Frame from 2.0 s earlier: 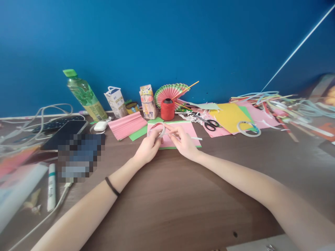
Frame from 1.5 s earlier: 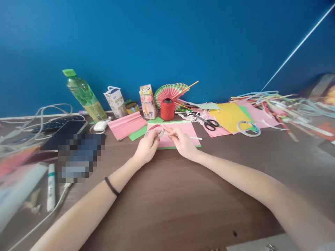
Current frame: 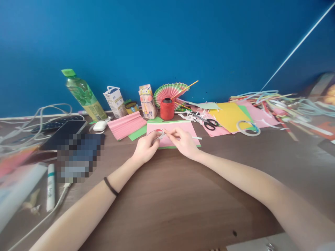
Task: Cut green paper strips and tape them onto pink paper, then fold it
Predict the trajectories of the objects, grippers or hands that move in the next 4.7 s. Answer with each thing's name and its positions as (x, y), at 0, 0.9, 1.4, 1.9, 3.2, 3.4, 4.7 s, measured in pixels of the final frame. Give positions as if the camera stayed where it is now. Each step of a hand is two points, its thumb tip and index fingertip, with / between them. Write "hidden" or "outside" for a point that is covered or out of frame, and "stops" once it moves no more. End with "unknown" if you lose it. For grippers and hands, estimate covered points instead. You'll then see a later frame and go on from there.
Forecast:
white double-sided tape roll: (154, 133) (153, 133) (150, 133) (142, 131) stops
pale green paper strip: (184, 136) (184, 136) (184, 136) (177, 135) (169, 136) stops
left hand: (158, 141)/(161, 137) (158, 139)/(160, 137) (154, 135)/(159, 133) (149, 136)/(151, 132) (168, 142)/(167, 143) (167, 144)/(168, 145) (167, 153)/(173, 147)
right hand: (168, 136)/(169, 137) (169, 139)/(170, 141) (172, 133)/(174, 135) (174, 137)/(171, 131) (166, 141)/(168, 142) (166, 143)/(169, 142) (166, 148)/(170, 145)

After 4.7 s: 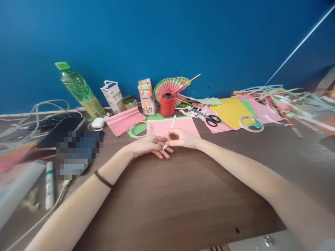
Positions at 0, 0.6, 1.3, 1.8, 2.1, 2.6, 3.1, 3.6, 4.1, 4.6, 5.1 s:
left hand: (167, 150)/(174, 144) (166, 151)/(173, 144) (168, 147)/(172, 144) (168, 148)/(173, 142) (168, 147)/(170, 146) (169, 148)/(170, 147) (168, 145)/(170, 145) (167, 144)/(169, 143) (168, 143)/(168, 147) (168, 145)/(168, 147) (168, 141)/(167, 145)
right hand: (166, 145)/(171, 142) (166, 144)/(171, 141) (166, 145)/(170, 142) (166, 141)/(170, 140) (167, 140)/(171, 140) (167, 139)/(171, 139) (166, 139)/(168, 138) (169, 133)/(164, 133) (169, 134)/(169, 136) (166, 137)/(167, 139) (169, 132)/(172, 136)

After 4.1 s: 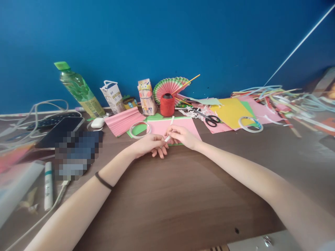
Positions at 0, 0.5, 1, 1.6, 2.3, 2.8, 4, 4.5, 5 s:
pale green paper strip: (170, 135) (170, 134) (172, 132) (171, 131) (169, 127) (166, 125) stops
left hand: (167, 144)/(167, 148) (168, 145)/(168, 148) (168, 141)/(167, 146) (164, 135)/(165, 138) (165, 135)/(165, 138) (165, 138)/(166, 141) stops

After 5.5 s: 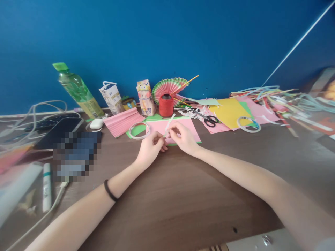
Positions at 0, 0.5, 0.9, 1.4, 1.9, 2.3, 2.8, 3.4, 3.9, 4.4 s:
pale green paper strip: (167, 128) (168, 131) (166, 134) (162, 135) (162, 135) (163, 135) (163, 135) (160, 135) (160, 136) (164, 135)
left hand: (163, 140)/(164, 141) (163, 142)/(164, 143) (161, 133)/(166, 140) (164, 135)/(166, 140) (164, 135)/(166, 140) (165, 135)/(167, 139) (165, 137)/(167, 138) stops
right hand: (169, 132)/(169, 133) (177, 121)/(177, 123) (177, 122)/(176, 125) (176, 121)/(175, 122) (208, 104)/(206, 106) (206, 108)/(203, 107) (168, 128)/(166, 130) (166, 136)/(167, 140) (167, 136)/(166, 139) (172, 125)/(170, 126)

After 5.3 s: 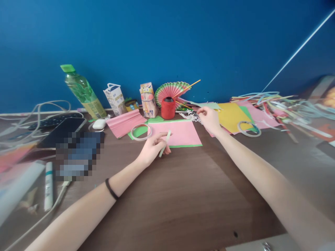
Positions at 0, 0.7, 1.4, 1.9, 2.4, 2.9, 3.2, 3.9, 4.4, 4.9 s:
pale green paper strip: (166, 142) (172, 141) (170, 144) (169, 145) (166, 145) (168, 150) (169, 153) stops
left hand: (166, 143)/(172, 134) (170, 147)/(174, 135) (168, 139)/(169, 150) (168, 140)/(171, 145) (169, 140)/(170, 145) (170, 142)/(171, 146) (171, 143)/(172, 147) stops
right hand: (201, 114)/(197, 114) (172, 128)/(173, 128) (169, 137)/(167, 135) (167, 137)/(171, 139) (168, 135)/(172, 135) (170, 138)/(168, 142) (171, 139)/(169, 144) (171, 139)/(170, 144) (173, 140)/(169, 143) (173, 138)/(170, 141)

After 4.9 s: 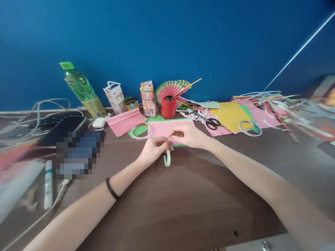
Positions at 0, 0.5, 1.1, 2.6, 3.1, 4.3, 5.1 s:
pale green paper strip: (169, 153) (168, 152) (167, 149) (167, 149) (168, 150) (167, 147) (176, 133)
left hand: (171, 143)/(172, 147) (170, 142)/(172, 144) (170, 141)/(172, 141) (170, 141)/(172, 142) (171, 143)/(174, 144) (169, 142)/(173, 144) (167, 133)/(172, 142)
right hand: (173, 137)/(170, 140) (199, 113)/(198, 113) (192, 114)/(190, 115) (175, 127)/(171, 126) (171, 126)/(177, 139) (174, 130)/(174, 133) (189, 104)/(190, 107)

